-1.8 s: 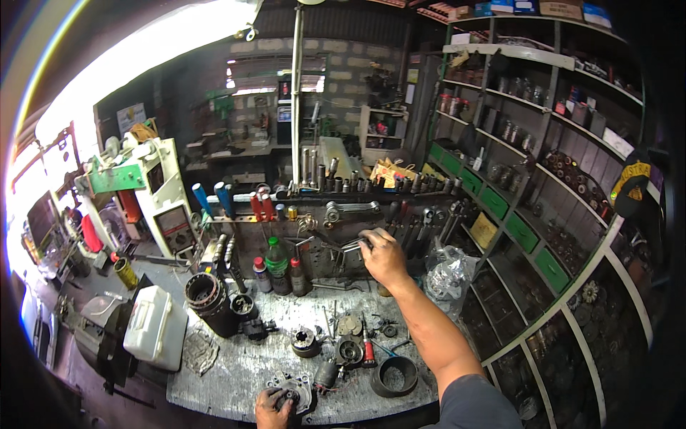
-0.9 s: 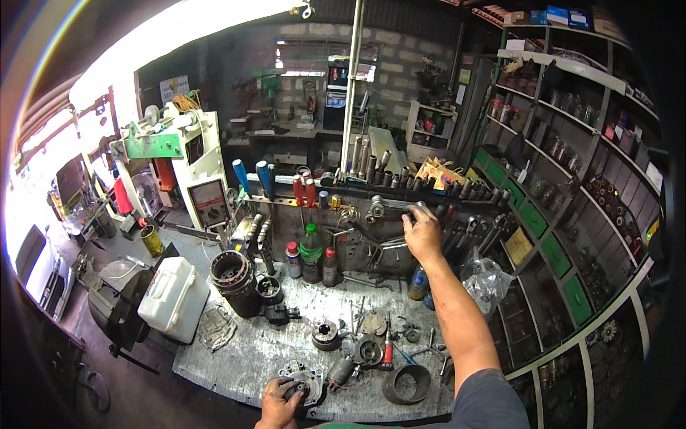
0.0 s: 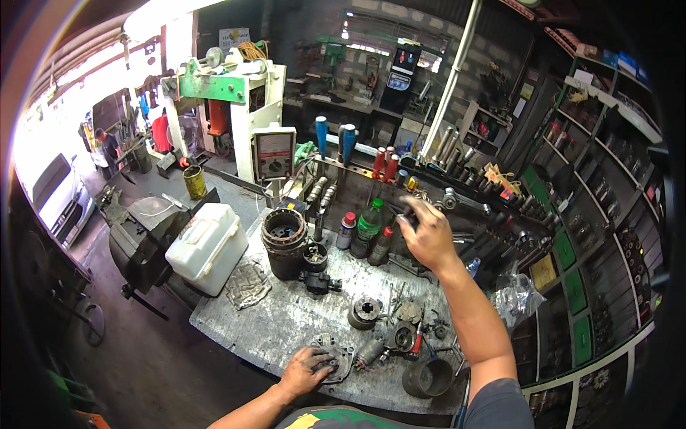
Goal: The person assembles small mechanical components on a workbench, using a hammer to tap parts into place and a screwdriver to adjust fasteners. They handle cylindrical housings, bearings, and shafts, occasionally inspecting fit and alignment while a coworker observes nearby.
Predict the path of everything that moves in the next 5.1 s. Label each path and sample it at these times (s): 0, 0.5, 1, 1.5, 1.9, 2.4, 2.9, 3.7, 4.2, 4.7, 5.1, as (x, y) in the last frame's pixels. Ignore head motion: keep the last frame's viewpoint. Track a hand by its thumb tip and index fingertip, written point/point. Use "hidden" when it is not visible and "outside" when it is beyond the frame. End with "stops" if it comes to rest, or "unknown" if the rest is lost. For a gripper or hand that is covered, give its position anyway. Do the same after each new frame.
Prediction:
blue-handled screwdriver: (346, 150) (348, 151) (351, 151) (352, 152) (351, 156) (431, 99) (370, 376) (352, 377) stops
right hand: (401, 217)/(404, 198) (346, 134)/(359, 126) (347, 127)/(359, 128) (351, 125)/(363, 123) (353, 124)/(362, 128) (440, 85)/(435, 92) (369, 389)/(371, 376) (364, 389)/(358, 376) (365, 383)/(365, 382) (359, 385)/(352, 375) (362, 386)/(360, 380)

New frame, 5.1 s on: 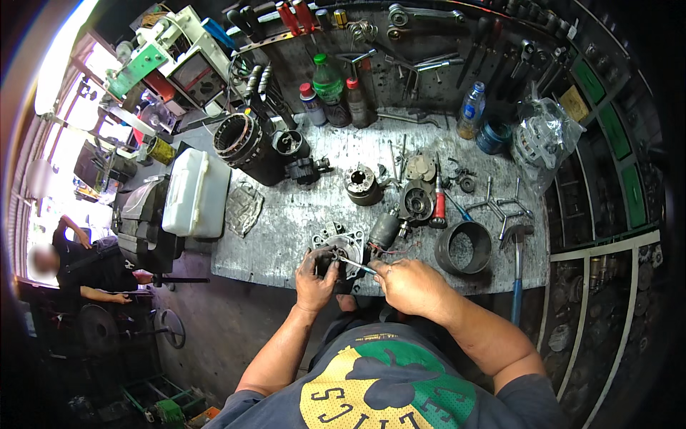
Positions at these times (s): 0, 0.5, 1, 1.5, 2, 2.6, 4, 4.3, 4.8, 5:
right hand: (379, 279)/(378, 271) (379, 281)/(378, 269) (377, 278)/(371, 269) (372, 284)/(366, 270) (372, 285)/(377, 269) (380, 283)/(382, 272) (375, 279)/(369, 265) (373, 282)/(367, 268) (368, 284)/(365, 270) (365, 283)/(359, 275)

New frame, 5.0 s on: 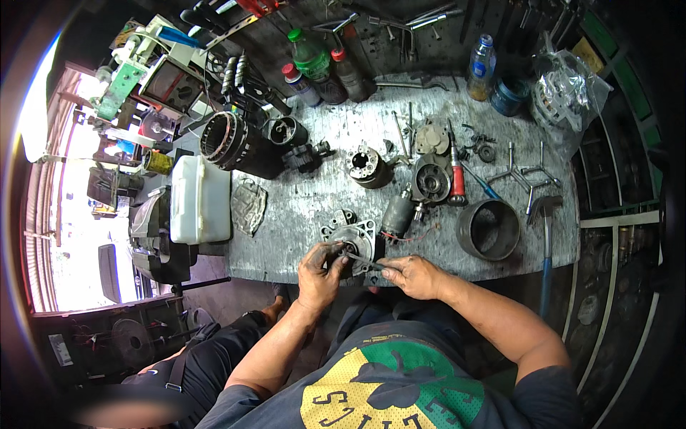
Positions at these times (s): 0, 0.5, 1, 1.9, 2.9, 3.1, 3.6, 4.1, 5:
blue-handled screwdriver: (373, 264) (373, 263) (375, 257) (373, 261) (371, 262) (365, 262) (352, 241) (339, 255) (337, 240)
small metal retaining collar: hidden hidden hidden hidden hidden hidden (338, 240) (324, 265) (331, 264)
left hand: (343, 258)/(340, 247) (343, 258)/(342, 247) (345, 256)/(346, 244) (350, 257)/(347, 246) (346, 252)/(348, 245) (343, 252)/(347, 243) (337, 241)/(341, 235) (324, 262)/(328, 254) (326, 261)/(334, 254)
right hand: (382, 274)/(375, 265) (381, 268)/(376, 269) (387, 264)/(388, 251) (385, 269)/(393, 263) (377, 264)/(384, 265) (371, 264)/(379, 274) (358, 267)/(366, 245) (356, 261)/(351, 244) (348, 252)/(354, 236)

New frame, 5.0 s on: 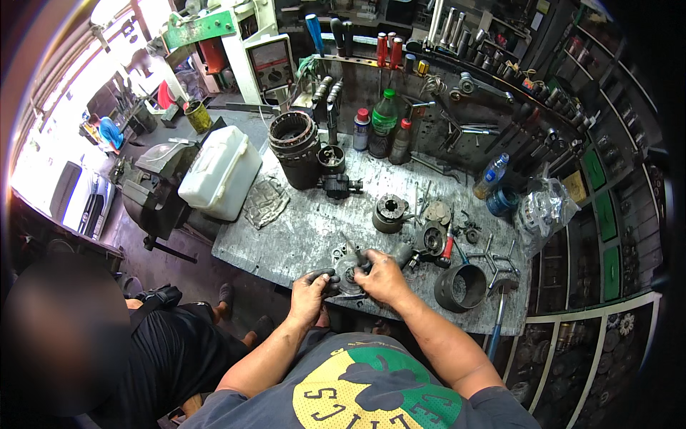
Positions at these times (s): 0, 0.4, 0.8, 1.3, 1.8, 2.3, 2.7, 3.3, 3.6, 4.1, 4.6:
blue-handled screwdriver: (357, 255) (346, 257) (424, 280) (419, 293) (420, 283) (419, 291) stops
small pinion gear: (350, 275) (350, 275) (350, 275) (350, 275) (352, 268) (359, 280) (350, 284) (335, 287) stops
small metal retaining collar: (330, 278) (332, 264) (348, 252) (365, 237) stops
left hand: (326, 274)/(333, 272) (329, 258)/(340, 260) (357, 235)/(355, 230) (349, 256)/(345, 239) (354, 278)/(349, 259) (362, 295)/(354, 279) (357, 298)/(350, 279) (343, 297)/(336, 283) stops
right hand: (354, 271)/(361, 261) (344, 269)/(348, 259) (410, 291)/(415, 285) (413, 312)/(422, 290) (402, 303)/(410, 278) (370, 285)/(365, 272) (360, 284)/(354, 275) (347, 284)/(340, 283) (340, 285)/(335, 285) (341, 289)/(335, 282) (342, 290)/(337, 286)

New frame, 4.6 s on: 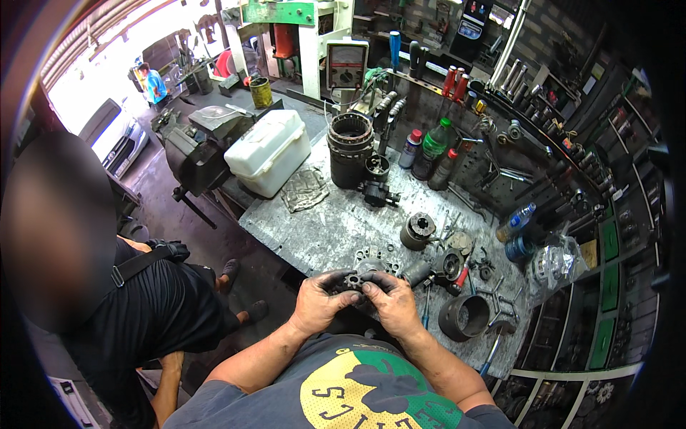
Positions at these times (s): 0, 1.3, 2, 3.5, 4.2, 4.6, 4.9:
small pinion gear: (353, 282) (339, 241) (339, 241) (339, 241) (339, 241) (338, 240) (342, 232)
left hand: (359, 296)/(354, 275) (335, 281)/(328, 259) (371, 280)/(366, 264) (296, 213)/(306, 210) (315, 230)/(320, 231) (335, 237)/(333, 233) (346, 237)/(344, 231)
right hand: (362, 286)/(358, 281) (372, 288)/(378, 265) (383, 305)/(391, 282) (386, 304)/(393, 280) (395, 249)/(392, 246) (393, 250)/(391, 247) (371, 241)/(377, 232)

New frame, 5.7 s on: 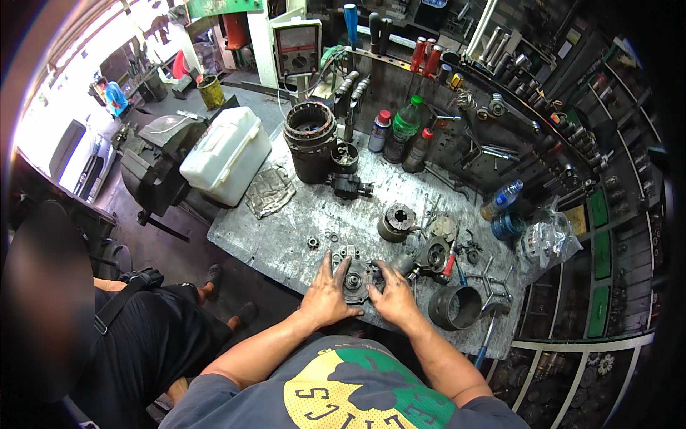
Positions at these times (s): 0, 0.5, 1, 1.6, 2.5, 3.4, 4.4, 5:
cast aluminium starter housing: (355, 280) (347, 274) (331, 272) (346, 286) (327, 310) stops
starter drive clutch with shaft: hidden (369, 296) (352, 287) (386, 282) (341, 279) (308, 290) (280, 296) (323, 302)
left hand: (358, 311)/(345, 257) (352, 298)/(340, 257) (337, 296)/(321, 258) (346, 304)/(341, 264) (349, 299)/(330, 266) (324, 304)/(305, 278) (296, 302)/(277, 285) (321, 315)/(320, 289)
right hand: (369, 285)/(377, 260) (362, 304)/(380, 274) (338, 293)/(346, 266) (368, 298)/(385, 270) (362, 291)/(337, 278) (343, 295)/(333, 259) (319, 306)/(292, 267) (347, 308)/(350, 297)

